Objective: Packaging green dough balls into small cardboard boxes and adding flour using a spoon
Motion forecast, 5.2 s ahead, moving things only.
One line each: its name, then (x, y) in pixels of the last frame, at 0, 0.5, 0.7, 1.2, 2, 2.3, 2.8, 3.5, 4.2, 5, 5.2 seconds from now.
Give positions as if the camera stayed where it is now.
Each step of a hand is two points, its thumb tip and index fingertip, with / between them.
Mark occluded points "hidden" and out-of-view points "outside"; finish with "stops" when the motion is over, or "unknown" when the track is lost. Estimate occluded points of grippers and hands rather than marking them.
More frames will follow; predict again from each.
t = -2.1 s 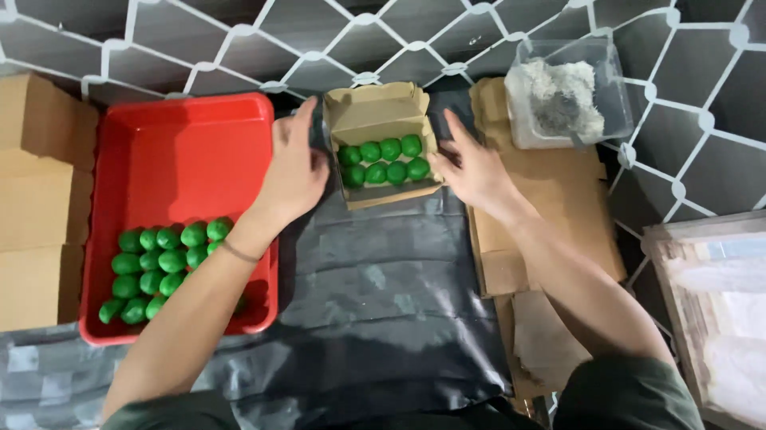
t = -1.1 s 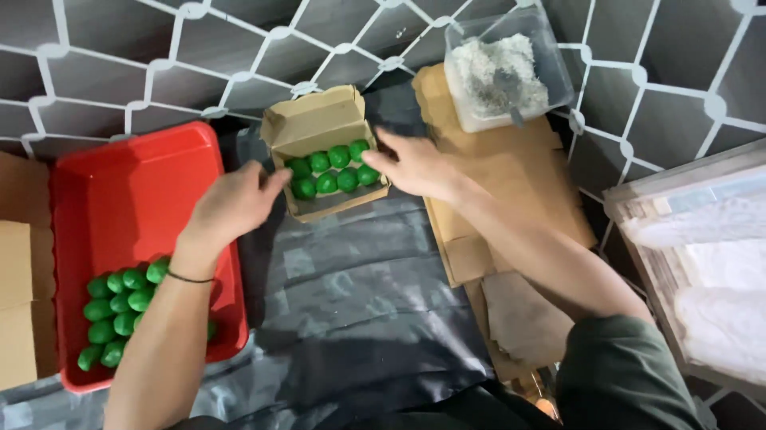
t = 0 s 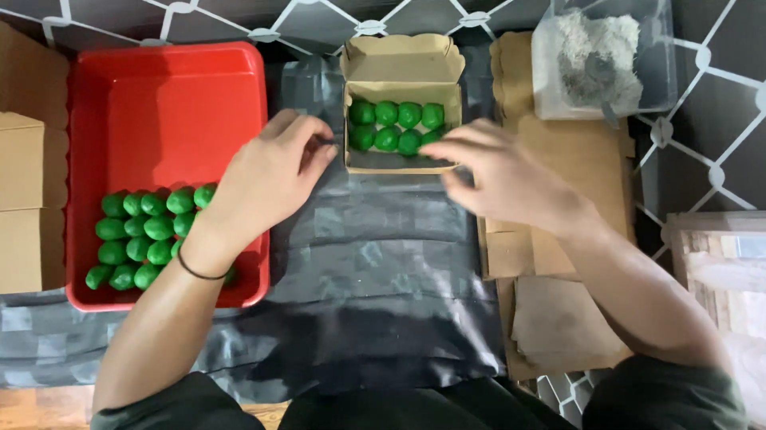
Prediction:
small cardboard box with green dough balls: (402, 110) (399, 109) (400, 109) (396, 107) (410, 113) (406, 110) (440, 116) (430, 109) stops
metal spoon: (604, 92) (604, 92) (604, 92) (604, 92) (604, 92) (604, 92) (604, 92) (604, 92) (604, 92) (642, 97) (653, 61)
left hand: (330, 151)/(328, 137) (265, 174)/(268, 159) (301, 174)/(303, 162) (330, 204)/(338, 194) (349, 165)/(338, 171) (356, 158)/(355, 182) (366, 109)/(355, 118) (314, 98)/(316, 83) (347, 98)/(342, 64) (358, 62)/(360, 51) (367, 90)/(363, 66)
right hand: (442, 173)/(425, 159) (406, 188)/(423, 176) (403, 186)/(416, 175) (413, 181)/(417, 166) (482, 108)/(471, 86) (451, 97)/(439, 79) (464, 171)/(473, 123) (502, 193)/(496, 153) (561, 164)/(559, 148) (699, 66)/(696, 54) (670, 57)/(685, 35)

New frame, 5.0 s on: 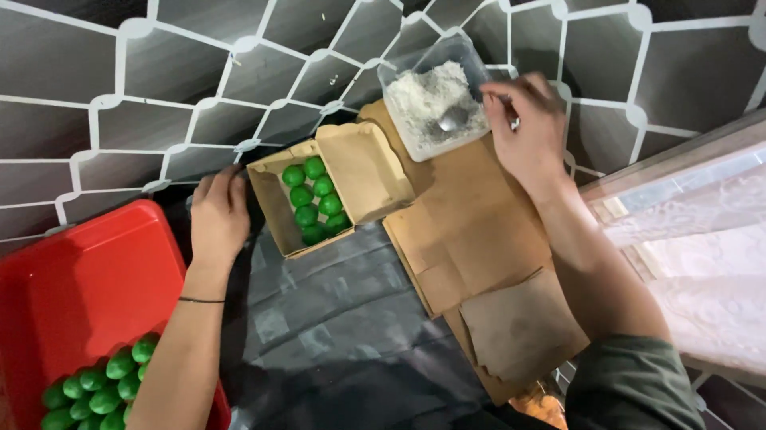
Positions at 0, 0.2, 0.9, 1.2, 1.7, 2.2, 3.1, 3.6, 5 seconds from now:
metal spoon: (476, 123) (471, 95) (449, 125) (495, 105) (483, 113) (455, 126) (471, 112) (471, 120) (491, 122)
left hand: (241, 180)/(241, 169) (259, 197)/(249, 179) (257, 200)/(251, 179) (258, 201)/(251, 182) (257, 201)/(250, 180) (257, 197)/(252, 183) (257, 193)/(252, 180) (255, 196)/(252, 180) (257, 200)/(254, 181)
right hand: (490, 96)/(482, 89) (469, 96)/(469, 78) (460, 123)/(454, 118) (527, 94)/(517, 89) (513, 97)/(511, 100) (462, 123)/(462, 119) (490, 116)/(492, 112) (476, 123)/(477, 126) (510, 125)/(519, 124)

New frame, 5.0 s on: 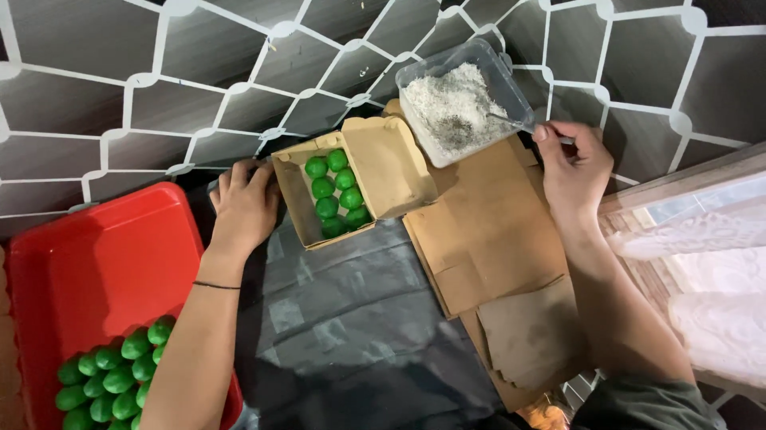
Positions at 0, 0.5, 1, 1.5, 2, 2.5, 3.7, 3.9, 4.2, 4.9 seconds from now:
metal spoon: (519, 124) (518, 123) (522, 125) (526, 125) (513, 117) (413, 142) (307, 199) (302, 207) (291, 205) (303, 218)
left hand: (276, 190)/(275, 171) (276, 188)/(274, 171) (275, 192)/(270, 171) (269, 183)/(259, 196) (261, 184)/(266, 167) (259, 183)/(259, 177) (261, 184)/(254, 166) stops
right hand: (542, 128)/(551, 127) (541, 130)/(547, 125) (545, 134)/(550, 128) (549, 133)/(557, 128) (542, 125)/(545, 120) (451, 146)/(454, 136) (300, 212)/(294, 204) (297, 229)/(292, 222) (287, 223)/(289, 220) (303, 242)/(300, 237)

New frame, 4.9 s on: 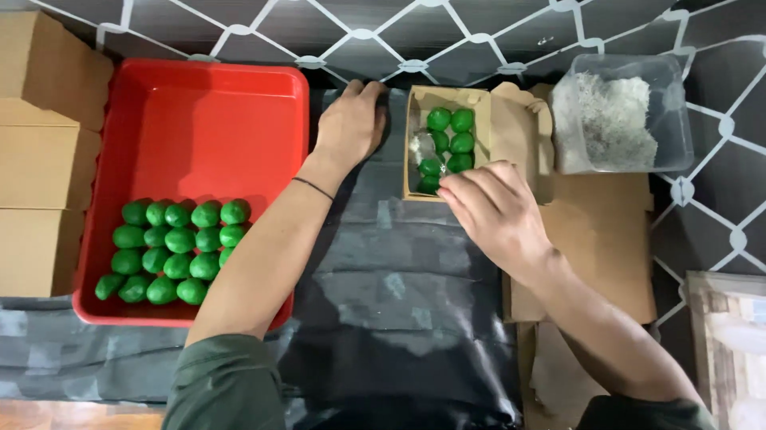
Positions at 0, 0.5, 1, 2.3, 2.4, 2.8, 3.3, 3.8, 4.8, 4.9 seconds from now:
small cardboard box with green dough balls: (474, 143) (474, 143) (474, 143) (474, 143) (474, 143) (474, 143) (471, 150) (445, 156) (450, 171) (449, 176)
metal spoon: (438, 164) (440, 170) (450, 154) (444, 143) (446, 147) (611, 125) (598, 147) stops
left hand: (381, 113)/(384, 94) (379, 113)/(383, 95) (378, 111)/(381, 97) (379, 113)/(385, 98) (379, 112)/(385, 98) (382, 90)/(397, 77) (420, 93)/(410, 103) (403, 138)/(380, 155) (403, 141)/(416, 112) (401, 147)/(413, 122)
right hand: (442, 188)/(442, 182) (451, 198)/(448, 195) (460, 172)/(460, 168) (452, 149)/(449, 146) (452, 154)/(452, 151) (686, 146)/(688, 143) (522, 256)/(516, 234) (508, 170)/(508, 161) (526, 175)/(531, 138) (523, 184)/(525, 146)

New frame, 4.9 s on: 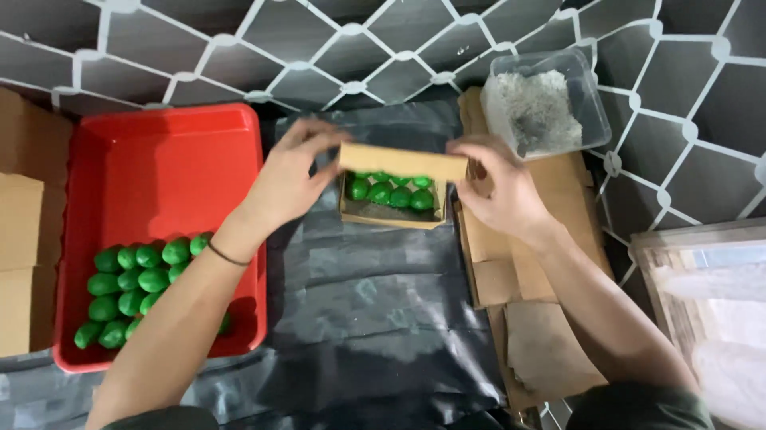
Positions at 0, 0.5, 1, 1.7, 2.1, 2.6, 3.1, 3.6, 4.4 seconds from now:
left hand: (344, 161)/(350, 137) (328, 202)/(349, 171) (338, 221)/(338, 177) (349, 225)/(351, 177) (351, 223)/(353, 180) (342, 224)/(348, 177) (352, 191)/(337, 164) (351, 192)/(332, 173) (351, 197)/(345, 180)
right hand: (458, 178)/(451, 145) (442, 223)/(439, 200) (434, 225)/(434, 202) (437, 224)/(432, 207) (432, 221)/(435, 207) (424, 223)/(425, 187) (429, 215)/(422, 182) (437, 218)/(429, 194) (445, 212)/(439, 197)

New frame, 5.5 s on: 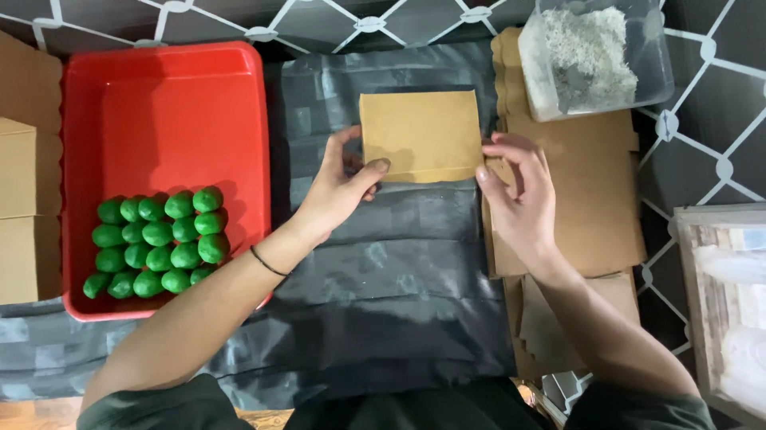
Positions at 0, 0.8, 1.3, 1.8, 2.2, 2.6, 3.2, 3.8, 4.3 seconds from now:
small cardboard box with green dough balls: (420, 136) (419, 138) (417, 135) (414, 138) (427, 121) (343, 142) outside outside outside
left hand: (384, 164)/(360, 132) (393, 175)/(370, 117) (381, 134)/(346, 108) (368, 135)/(357, 122) (351, 129)/(320, 94) (299, 146)/(252, 118) outside outside outside
right hand: (484, 167)/(490, 149) (464, 180)/(474, 145) (446, 149)/(471, 113) (431, 137)/(459, 93) (471, 116)/(491, 68) (392, 173)/(434, 97) (429, 193)/(428, 142) (421, 210)/(415, 161) (474, 215)/(470, 165)

